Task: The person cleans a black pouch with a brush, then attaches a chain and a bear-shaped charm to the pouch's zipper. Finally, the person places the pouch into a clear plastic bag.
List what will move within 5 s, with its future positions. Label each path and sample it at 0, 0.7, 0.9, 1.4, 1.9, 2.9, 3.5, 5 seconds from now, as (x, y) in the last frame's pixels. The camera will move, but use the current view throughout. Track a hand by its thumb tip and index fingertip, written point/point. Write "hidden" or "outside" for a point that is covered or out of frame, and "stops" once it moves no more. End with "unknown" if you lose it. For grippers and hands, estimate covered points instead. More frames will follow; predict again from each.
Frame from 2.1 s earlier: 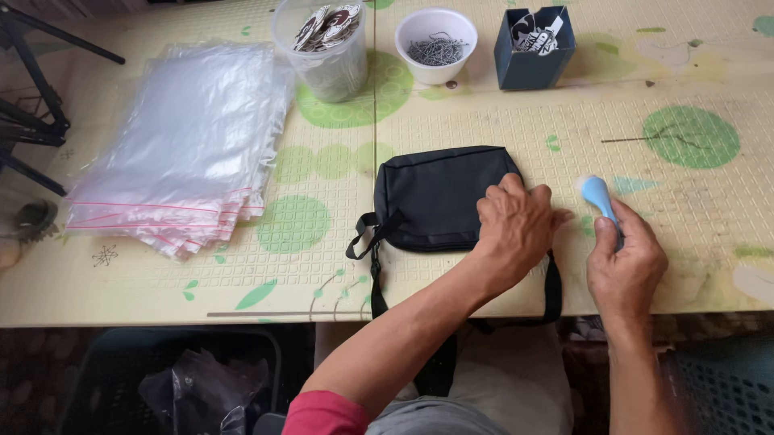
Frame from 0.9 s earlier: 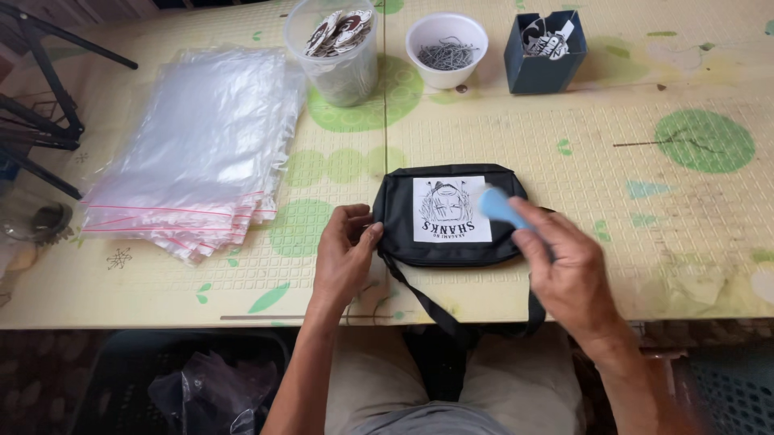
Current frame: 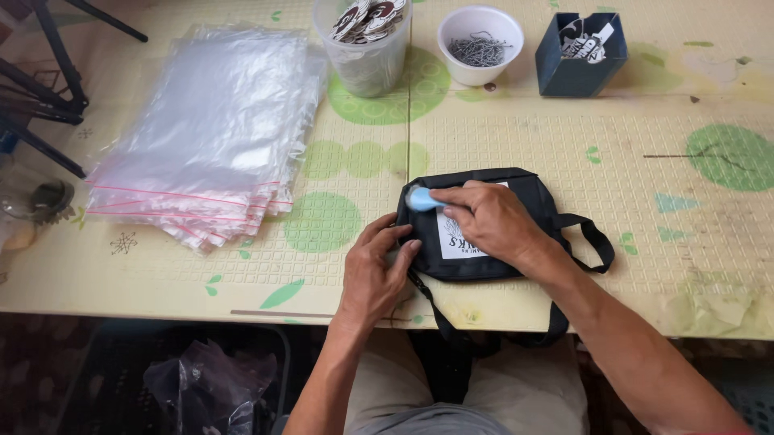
light blue brush: (443, 202) (567, 282) (544, 181) (515, 280) (493, 216) (460, 192) (444, 250) (580, 165)
left hand: (417, 242)/(410, 227) (446, 271)/(408, 223) (447, 273)/(409, 223) (446, 281)/(408, 222) (446, 278)/(392, 201) (444, 280)/(387, 202) (445, 283)/(403, 212) (488, 285)/(463, 227)
right hand: (448, 208)/(431, 193) (580, 278)/(546, 281) (550, 191)/(535, 170) (527, 280)/(497, 283) (500, 220)/(482, 213) (470, 200)/(454, 187) (448, 250)/(432, 247) (587, 179)/(574, 163)

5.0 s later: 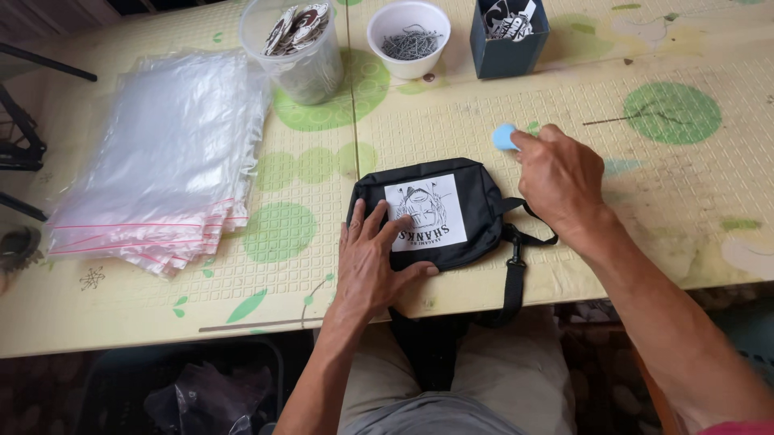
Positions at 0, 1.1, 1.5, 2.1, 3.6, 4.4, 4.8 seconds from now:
light blue brush: (515, 144) (453, 149) (454, 149) (365, 187) (503, 147) (538, 202) (552, 158)
left hand: (438, 271)/(411, 218) (364, 195)/(343, 168) (368, 206)/(372, 183) (396, 231)/(377, 197) (474, 172)/(466, 175) (466, 181)/(473, 173) (524, 214)/(505, 181)
right hand: (523, 157)/(511, 143) (461, 164)/(455, 141) (461, 165)/(456, 142) (368, 180)/(359, 176) (508, 148)/(493, 133) (552, 215)/(533, 191) (558, 170)/(549, 145)

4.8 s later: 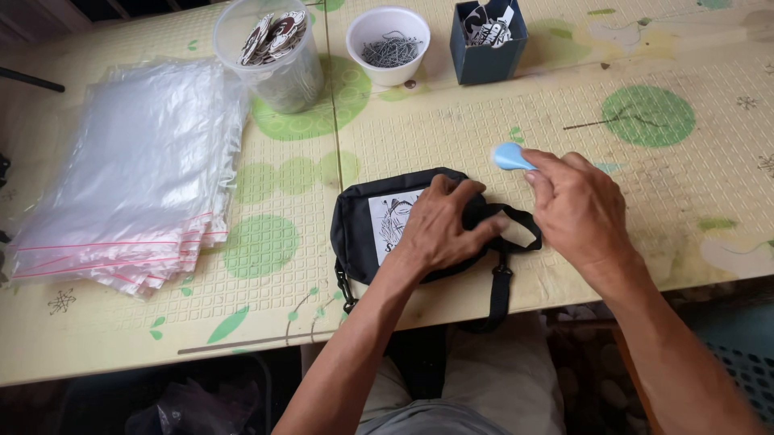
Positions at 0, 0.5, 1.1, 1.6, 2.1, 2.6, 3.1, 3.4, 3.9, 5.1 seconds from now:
black pouch with white printed patch and strap: (409, 227) (407, 228) (405, 230) (407, 230) (406, 229) (409, 226) (394, 228) (392, 228) (401, 229) (405, 230)
light blue brush: (528, 164) (512, 183) (486, 236) (477, 212) (554, 196) (567, 231) (488, 222) (498, 228) (514, 240) (480, 259)
left hand: (504, 223)/(484, 188) (448, 217)/(460, 200) (454, 213)/(451, 209) (452, 208)/(450, 182) (480, 241)/(485, 204) (460, 235)/(465, 216) (424, 225)/(437, 207) (421, 224)/(434, 206) (441, 228)/(440, 207) (461, 220)/(459, 224)
right hand: (536, 176)/(525, 151) (514, 190)/(505, 169) (497, 225)/(482, 225) (469, 218)/(458, 207) (555, 202)/(541, 190) (566, 248)/(568, 215) (487, 229)/(481, 207) (501, 235)/(486, 217) (520, 239)/(505, 229) (491, 278)/(480, 251)

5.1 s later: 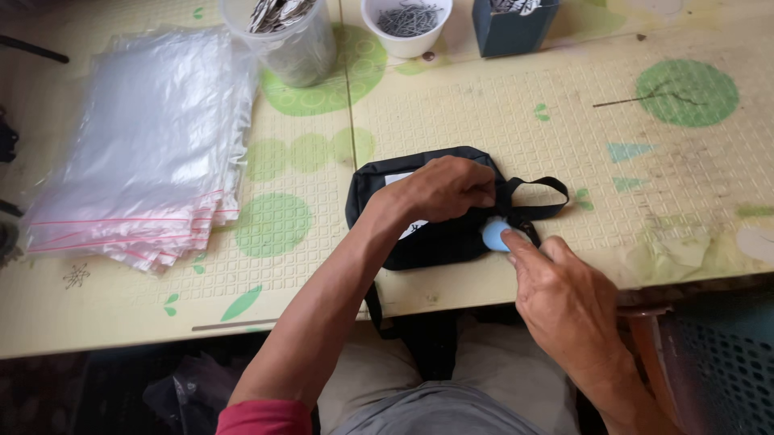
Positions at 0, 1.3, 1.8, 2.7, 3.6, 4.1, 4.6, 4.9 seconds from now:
black pouch with white printed patch and strap: (426, 209) (427, 206) (427, 205) (436, 189) (427, 193) stops
light blue brush: (505, 242) (468, 305) (576, 287) (630, 176) (602, 189) stops
left hand: (485, 201)/(482, 204) (482, 208)/(479, 210) (482, 214)/(477, 215) (479, 201)/(492, 206) (433, 201)/(424, 204) (437, 187)/(430, 190) (439, 176)/(429, 189) (422, 129)/(432, 178)
right hand: (516, 262)/(506, 233) (481, 317)/(456, 295) (592, 307)/(571, 278) (629, 188)/(646, 167) (386, 255)/(388, 256) (364, 238)/(365, 236) (348, 223)/(355, 216) (353, 222)/(355, 209)

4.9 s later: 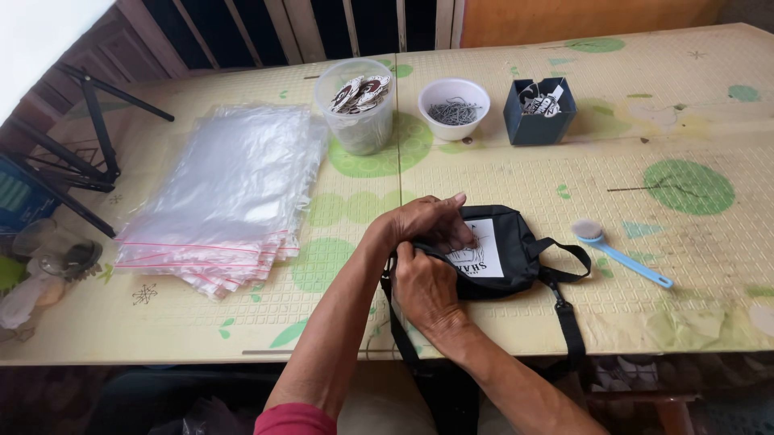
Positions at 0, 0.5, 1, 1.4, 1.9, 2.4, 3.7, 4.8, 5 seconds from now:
left hand: (468, 194)/(471, 235) (456, 186)/(470, 229) (454, 189)/(470, 231) (454, 190)/(469, 231) (460, 203)/(471, 234) (502, 300)/(485, 256) (493, 263)/(492, 260) (490, 267)/(486, 266) (483, 271)/(485, 257)
right hand: (400, 266)/(404, 255) (397, 272)/(395, 272) (406, 270)/(402, 262) (406, 270)/(398, 269) (439, 301)/(430, 296) (559, 318)/(574, 308) (531, 270)/(540, 257) (513, 257)/(510, 243) (516, 262)/(508, 244)

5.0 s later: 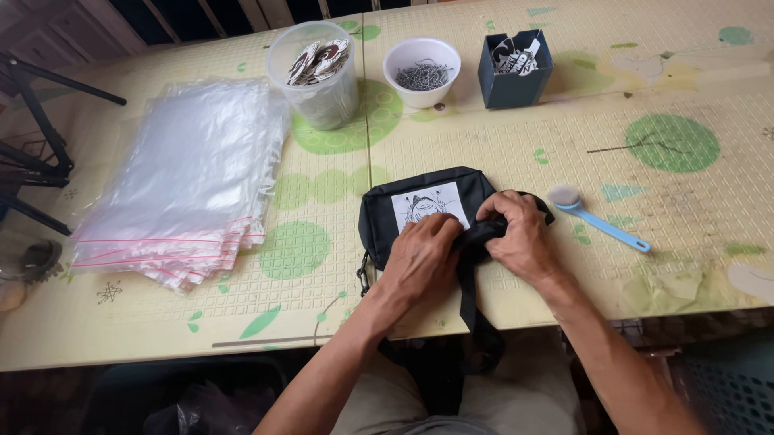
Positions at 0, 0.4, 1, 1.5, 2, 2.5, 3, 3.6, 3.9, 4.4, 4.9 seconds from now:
left hand: (455, 250)/(456, 235) (454, 241)/(458, 234) (457, 245)/(455, 230) (449, 238)/(445, 224) (463, 249)/(449, 224) (454, 239)/(446, 223) (455, 234)/(453, 232) (450, 236)/(449, 219) (458, 239)/(453, 220) (453, 239)/(449, 222) (445, 245)/(445, 226)
right hand: (489, 238)/(481, 219) (487, 239)/(479, 224) (494, 227)/(492, 210) (479, 238)/(470, 211) (490, 234)/(475, 208) (487, 232)/(474, 206) (481, 220)/(486, 201) (479, 238)/(475, 204) (476, 225)/(483, 205) (461, 253)/(474, 201) (494, 229)/(483, 207)

